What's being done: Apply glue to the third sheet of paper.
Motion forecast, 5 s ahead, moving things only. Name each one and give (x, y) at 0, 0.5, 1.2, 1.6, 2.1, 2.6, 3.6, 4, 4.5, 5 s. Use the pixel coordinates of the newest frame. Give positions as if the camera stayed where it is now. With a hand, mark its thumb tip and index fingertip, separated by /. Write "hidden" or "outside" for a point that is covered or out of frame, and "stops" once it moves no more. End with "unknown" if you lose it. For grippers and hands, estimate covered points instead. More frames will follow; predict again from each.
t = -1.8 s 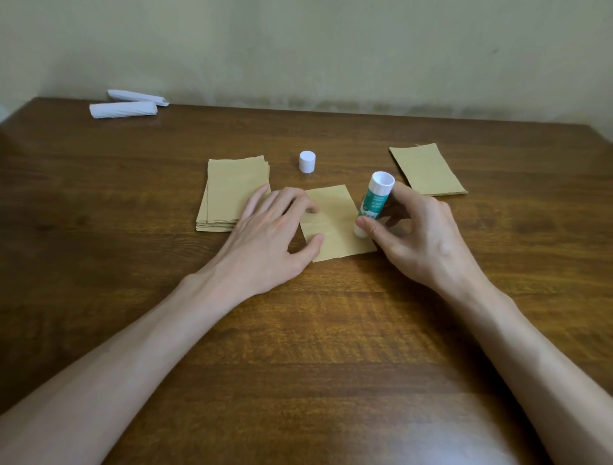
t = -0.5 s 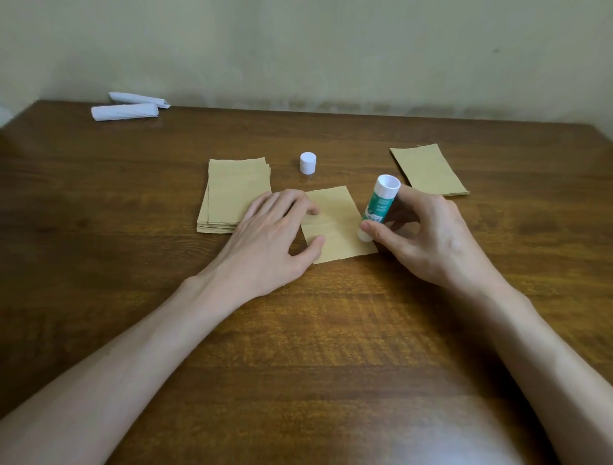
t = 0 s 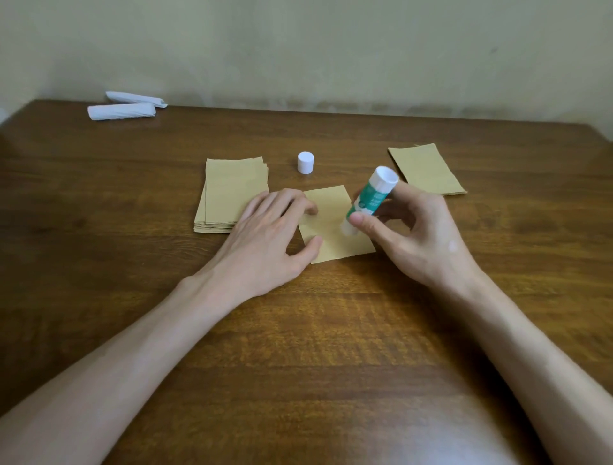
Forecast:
green and white glue stick: (370, 199) (349, 212) (371, 209) (394, 189) (344, 209) (352, 210) (372, 206) (381, 188) (343, 217) (352, 215)
right hand: (356, 213)/(361, 200) (336, 228)/(340, 207) (359, 225)/(362, 201) (376, 200)/(381, 186) (333, 227)/(343, 197) (343, 225)/(349, 203) (362, 222)/(367, 200) (366, 204)/(375, 186) (340, 233)/(337, 213) (336, 232)/(354, 208)

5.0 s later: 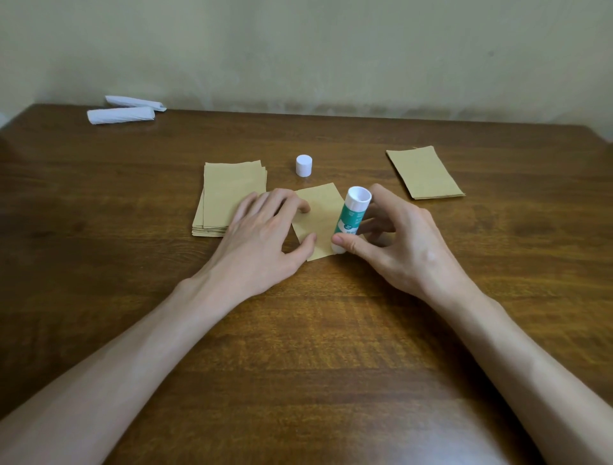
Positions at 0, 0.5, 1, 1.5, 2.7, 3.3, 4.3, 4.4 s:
green and white glue stick: (350, 219) (366, 213) (376, 210) (403, 182) (358, 179) (330, 195) (320, 180) (321, 179)
tan paper sheet: (327, 221) (327, 221) (327, 221) (341, 239) stops
left hand: (315, 233)/(308, 208) (314, 232)/(307, 209) (313, 233)/(306, 211) (323, 247)/(327, 227) (306, 224)/(306, 211) (327, 242)/(319, 225) stops
right hand: (334, 235)/(352, 211) (352, 232)/(368, 207) (362, 228)/(376, 200) (386, 192)/(400, 167) (348, 194)/(352, 172) (326, 208)/(323, 191) (319, 196)/(319, 178) (320, 194)/(319, 176)

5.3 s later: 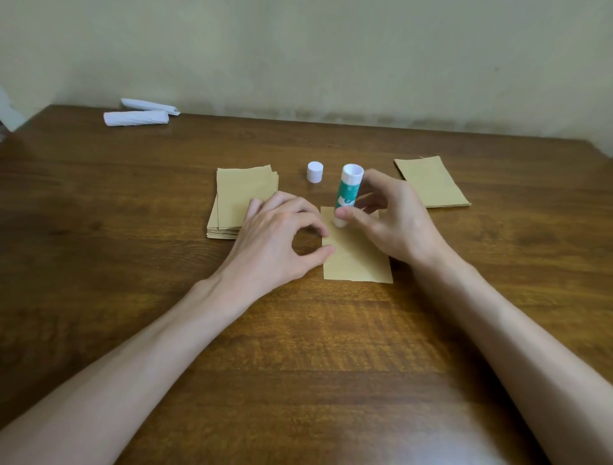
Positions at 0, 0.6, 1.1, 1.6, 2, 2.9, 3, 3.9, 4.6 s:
green and white glue stick: (347, 195) (346, 184) (352, 196) (350, 185) (373, 173) (373, 183) (370, 189) (379, 182) (339, 190)
right hand: (335, 210)/(346, 193) (345, 199)/(346, 182) (343, 212)/(350, 193) (353, 200)/(353, 186) (357, 189)/(367, 172) (363, 196)/(369, 182) (361, 204)/(367, 188) (370, 194)/(378, 182) (334, 206)/(338, 190)

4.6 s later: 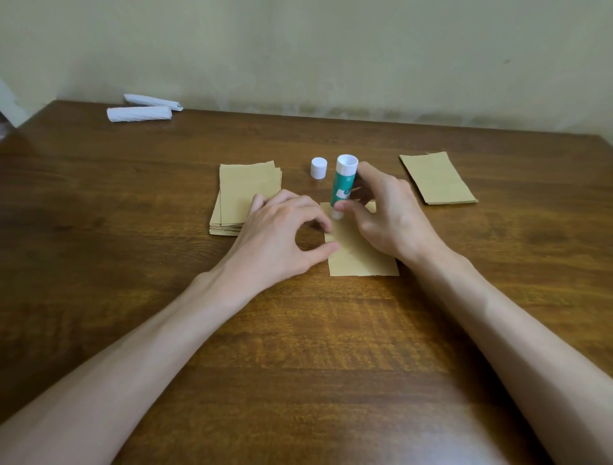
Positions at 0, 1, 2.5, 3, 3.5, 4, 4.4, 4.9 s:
green and white glue stick: (343, 186) (341, 203) (348, 238) (377, 193) (368, 220) (403, 200) (368, 233) (392, 233)
left hand: (340, 243)/(330, 231) (308, 233)/(318, 206) (334, 246)/(333, 222) (334, 245)/(332, 225) (333, 245)/(333, 225) (332, 245)/(331, 227) (338, 248)/(328, 227) (339, 249)/(328, 228)
right hand: (339, 203)/(342, 186) (330, 221)/(339, 199) (347, 255)/(339, 238) (366, 211)/(369, 191) (366, 237)/(358, 222) (395, 225)/(386, 203) (363, 254)/(357, 232) (386, 257)/(385, 234)

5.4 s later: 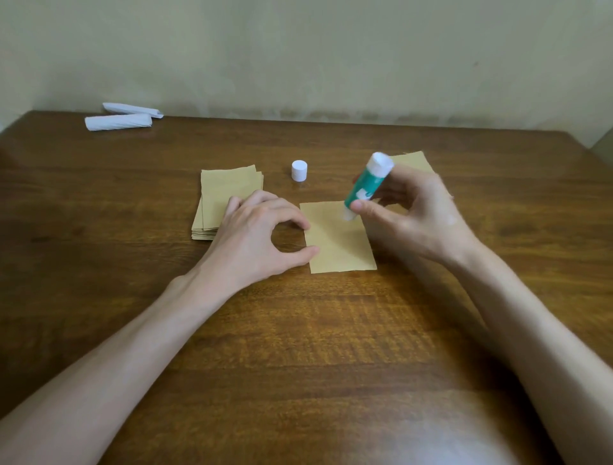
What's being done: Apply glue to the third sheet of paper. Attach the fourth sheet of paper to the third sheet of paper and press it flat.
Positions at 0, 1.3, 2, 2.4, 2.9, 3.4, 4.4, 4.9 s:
green and white glue stick: (366, 186) (328, 154) (324, 151) stops
tan paper sheet: (229, 194) (229, 194) (229, 194) (233, 184) (284, 183) (356, 209) (342, 222) (351, 218)
left hand: (319, 250)/(309, 228) (277, 209)/(280, 196) (289, 225)/(265, 187) (267, 193)/(261, 192) (298, 212)/(301, 192) (273, 198)/(288, 185) (307, 233)/(314, 207) (283, 216)/(300, 207)
right hand: (353, 207)/(355, 191) (323, 157)/(333, 140) (354, 142)/(371, 127) (336, 172)/(335, 169) (305, 171)/(294, 192) (372, 187)/(371, 194) (360, 204)/(363, 208) (365, 204)/(368, 210)

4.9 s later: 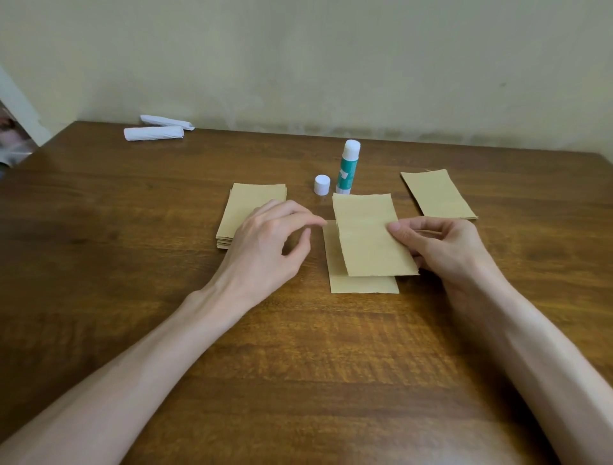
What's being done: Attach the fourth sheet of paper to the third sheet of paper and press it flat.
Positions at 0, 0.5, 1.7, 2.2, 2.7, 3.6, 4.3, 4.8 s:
tan paper sheet: (373, 235) (365, 242) (360, 251) (360, 252) (359, 254) stops
left hand: (306, 230)/(323, 222) (302, 228)/(319, 221) (310, 238)/(323, 228) (338, 264)/(342, 243) (347, 272)/(344, 247) (346, 271)/(342, 237) (350, 277)/(345, 219) (352, 280)/(350, 229)
right hand: (388, 222)/(391, 228) (386, 225)/(390, 223) (377, 230)/(384, 218) (378, 232)/(385, 218) (375, 244)/(376, 239) (360, 256)/(350, 219) (353, 265)/(349, 219) (359, 266)/(351, 221)

